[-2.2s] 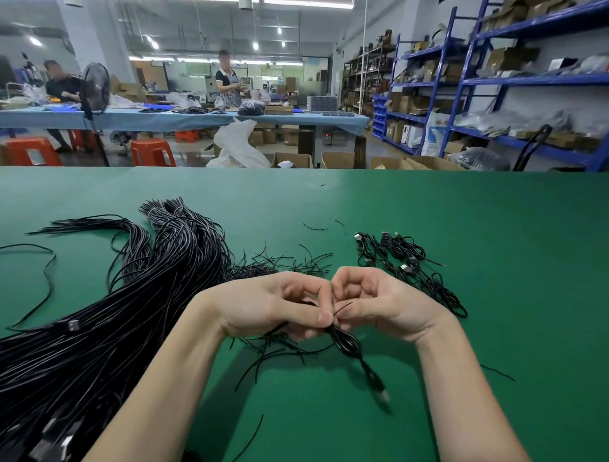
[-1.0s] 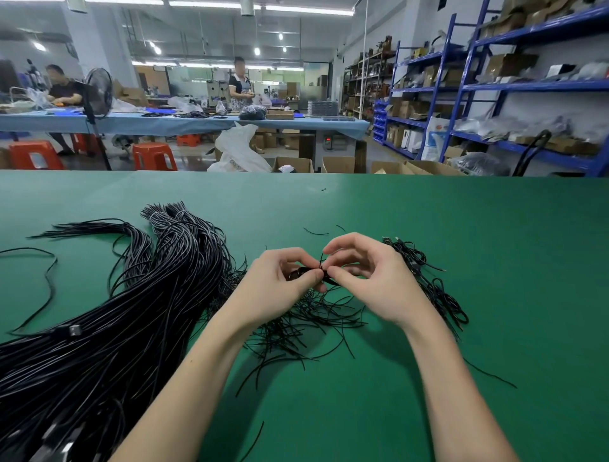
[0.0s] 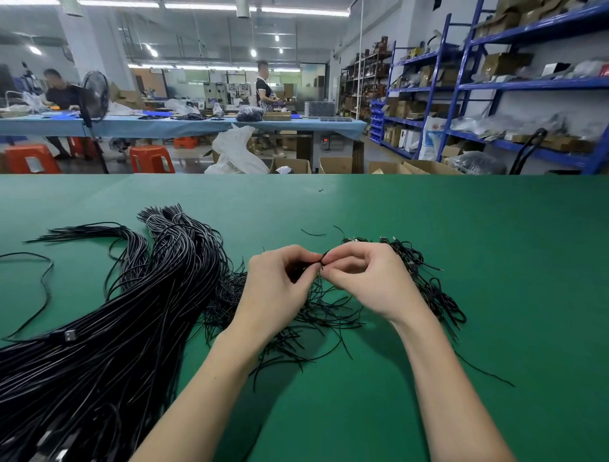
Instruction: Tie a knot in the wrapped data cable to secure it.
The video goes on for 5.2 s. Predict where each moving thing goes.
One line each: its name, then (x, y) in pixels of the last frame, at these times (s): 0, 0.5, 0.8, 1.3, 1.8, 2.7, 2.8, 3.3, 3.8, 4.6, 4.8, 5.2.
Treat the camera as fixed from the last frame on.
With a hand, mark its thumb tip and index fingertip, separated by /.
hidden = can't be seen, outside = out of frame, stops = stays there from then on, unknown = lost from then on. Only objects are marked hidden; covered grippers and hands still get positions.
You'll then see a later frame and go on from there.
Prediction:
black USB data cable: (310, 267) (315, 253) (315, 252) (301, 254) (306, 252) (298, 255) (298, 255) (305, 253) (306, 264) (294, 265) (299, 264) (290, 262)
black twist tie: (322, 261) (319, 251) (320, 253) (306, 253) (312, 250) (303, 254) (303, 253) (312, 254) (310, 265) (299, 266) (303, 265) (297, 262)
left hand: (318, 265)/(327, 261) (312, 263)/(316, 254) (309, 258)/(308, 255) (298, 262)/(303, 252) (302, 260)/(307, 248) (297, 262)/(299, 254) (296, 261)/(295, 257) (304, 262)/(302, 255) (309, 270)/(309, 259) (295, 267)/(297, 265) (300, 269)/(301, 261) (292, 261)/(292, 254)
right hand: (322, 271)/(323, 265) (320, 252)/(321, 258) (313, 262)/(312, 264) (307, 257)/(305, 255) (319, 250)/(311, 256) (305, 259)/(304, 263) (304, 258)/(303, 259) (320, 251)/(316, 258) (315, 260)/(313, 270) (300, 271)/(299, 262) (308, 263)/(306, 270) (303, 270)/(302, 261)

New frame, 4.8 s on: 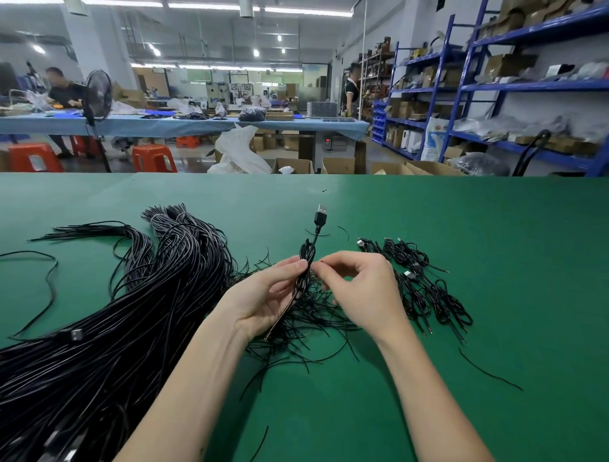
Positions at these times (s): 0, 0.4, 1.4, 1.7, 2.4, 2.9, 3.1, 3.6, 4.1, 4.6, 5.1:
black USB data cable: (305, 265) (296, 262) (295, 261) (301, 264) (296, 265) (294, 263) (294, 262) (295, 269) (293, 267) (292, 270) (304, 270)
black twist tie: (310, 266) (304, 262) (302, 262) (307, 266) (304, 265) (303, 265) (303, 264) (301, 271) (300, 269) (299, 273) (308, 270)
left hand: (307, 270)/(307, 262) (299, 262)/(298, 255) (297, 261)/(298, 258) (301, 265)/(299, 256) (297, 265)/(296, 258) (296, 265)/(295, 260) (295, 263)/(296, 261) (296, 271)/(297, 257) (297, 267)/(296, 262) (295, 271)/(295, 262) (304, 271)/(303, 259)
right hand: (314, 264)/(313, 270) (310, 270)/(308, 262) (302, 268)/(301, 265) (309, 270)/(309, 277) (311, 264)/(308, 276) (308, 269)/(309, 262) (305, 274)/(306, 262) (298, 277)/(301, 279) (305, 274)/(302, 274) (299, 280)/(296, 281) (312, 268)/(310, 267)

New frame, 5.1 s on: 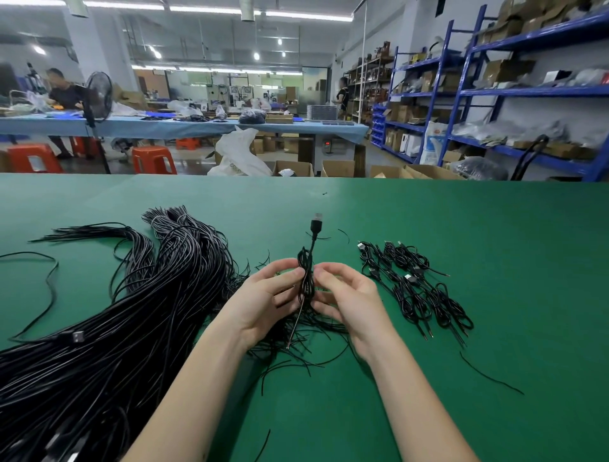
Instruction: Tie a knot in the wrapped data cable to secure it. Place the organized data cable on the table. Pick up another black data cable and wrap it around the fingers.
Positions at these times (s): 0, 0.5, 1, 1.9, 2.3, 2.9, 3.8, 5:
black USB data cable: (306, 273) (329, 279) (394, 281) (380, 271) (387, 285) stops
black USB data cable: hidden hidden hidden hidden hidden hidden (220, 265) (312, 283)
left hand: (306, 274)/(304, 263) (307, 273)/(305, 270) (304, 271)/(306, 271) (302, 272)/(305, 273) (280, 261)/(283, 270) (225, 291)/(213, 282) (222, 269)/(223, 271) (310, 266)/(309, 289)
right hand: (314, 271)/(311, 270) (334, 280)/(336, 273) (404, 284)/(395, 273) (371, 261)/(368, 252) (293, 283)/(289, 275) (276, 293)/(268, 290) (270, 291)/(265, 291) (321, 285)/(315, 292)

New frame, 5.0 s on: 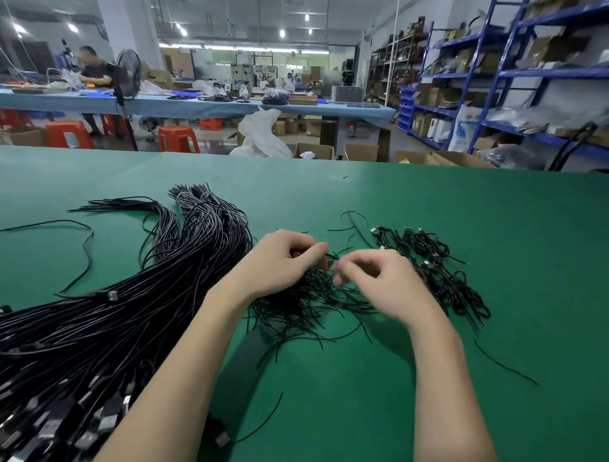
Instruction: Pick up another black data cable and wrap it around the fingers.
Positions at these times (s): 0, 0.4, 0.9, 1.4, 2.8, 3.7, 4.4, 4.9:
black USB data cable: (329, 260) (322, 230) (308, 266) (301, 272) (309, 251) (313, 287) (297, 283) (310, 271)
left hand: (328, 244)/(326, 266) (328, 209)/(344, 247) (290, 198)/(341, 210) (298, 198)/(348, 220) (312, 207)/(351, 228) (326, 257)/(335, 266) (325, 233)/(364, 296) (320, 231)/(357, 263)
right hand: (338, 263)/(332, 269) (321, 238)/(307, 243) (311, 280)/(300, 296) (303, 296)/(304, 324) (315, 250)/(308, 260) (333, 257)/(329, 271) (322, 302)/(324, 315) (333, 250)/(327, 251)

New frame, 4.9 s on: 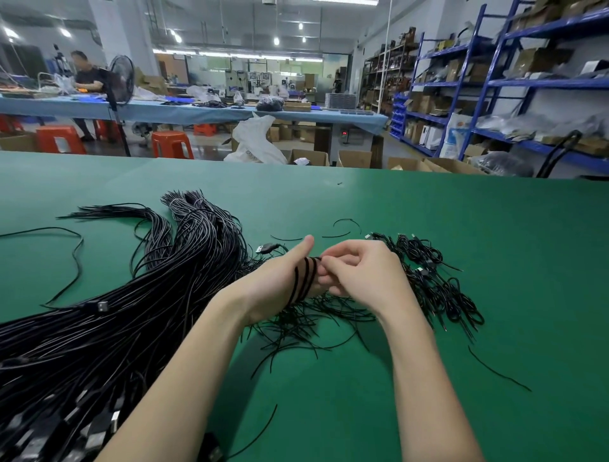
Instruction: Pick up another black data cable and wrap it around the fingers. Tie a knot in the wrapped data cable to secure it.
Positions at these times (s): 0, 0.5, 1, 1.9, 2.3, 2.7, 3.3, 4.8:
black USB data cable: (304, 279) (308, 270) (315, 267) (311, 302) (310, 307) (314, 305) (316, 285) (323, 308)
left hand: (314, 239)/(351, 271) (307, 231)/(341, 255) (333, 263)/(349, 277) (339, 294)/(344, 322) (349, 305)/(335, 325) (333, 296)/(323, 314) (342, 274)/(335, 299) (344, 296)/(348, 306)
right hand: (327, 258)/(321, 259) (319, 275)/(319, 280) (332, 267)/(341, 276) (328, 273)/(324, 278) (328, 289)/(323, 287) (323, 279)/(323, 284) (332, 261)/(335, 274) (336, 277)/(336, 279)

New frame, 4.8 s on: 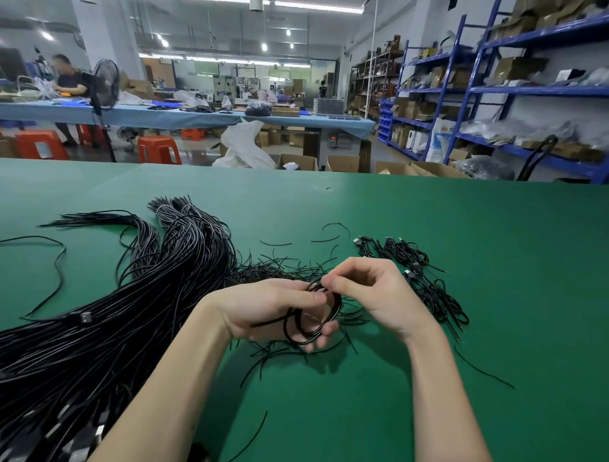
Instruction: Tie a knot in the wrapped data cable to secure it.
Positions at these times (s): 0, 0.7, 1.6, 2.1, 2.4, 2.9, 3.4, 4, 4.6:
black USB data cable: (312, 313) (327, 273) (317, 264) (314, 278) (311, 280) (315, 281) (287, 265) (298, 262) (316, 263)
black twist tie: hidden hidden hidden hidden hidden hidden hidden (336, 249) (309, 250)
left hand: (332, 301)/(337, 310) (330, 269)/(345, 282) (325, 265)/(327, 282) (325, 272)/(328, 266) (320, 279)/(321, 273) (328, 275)/(320, 274) (294, 258)/(294, 261) (300, 259)/(298, 262) (311, 263)/(310, 269)
right hand: (325, 282)/(324, 284) (314, 262)/(313, 272) (311, 256)/(307, 256) (320, 255)/(309, 264) (317, 258)/(312, 262) (323, 256)/(317, 261) (320, 306)/(316, 304) (341, 249)/(339, 242) (321, 270)/(317, 267)

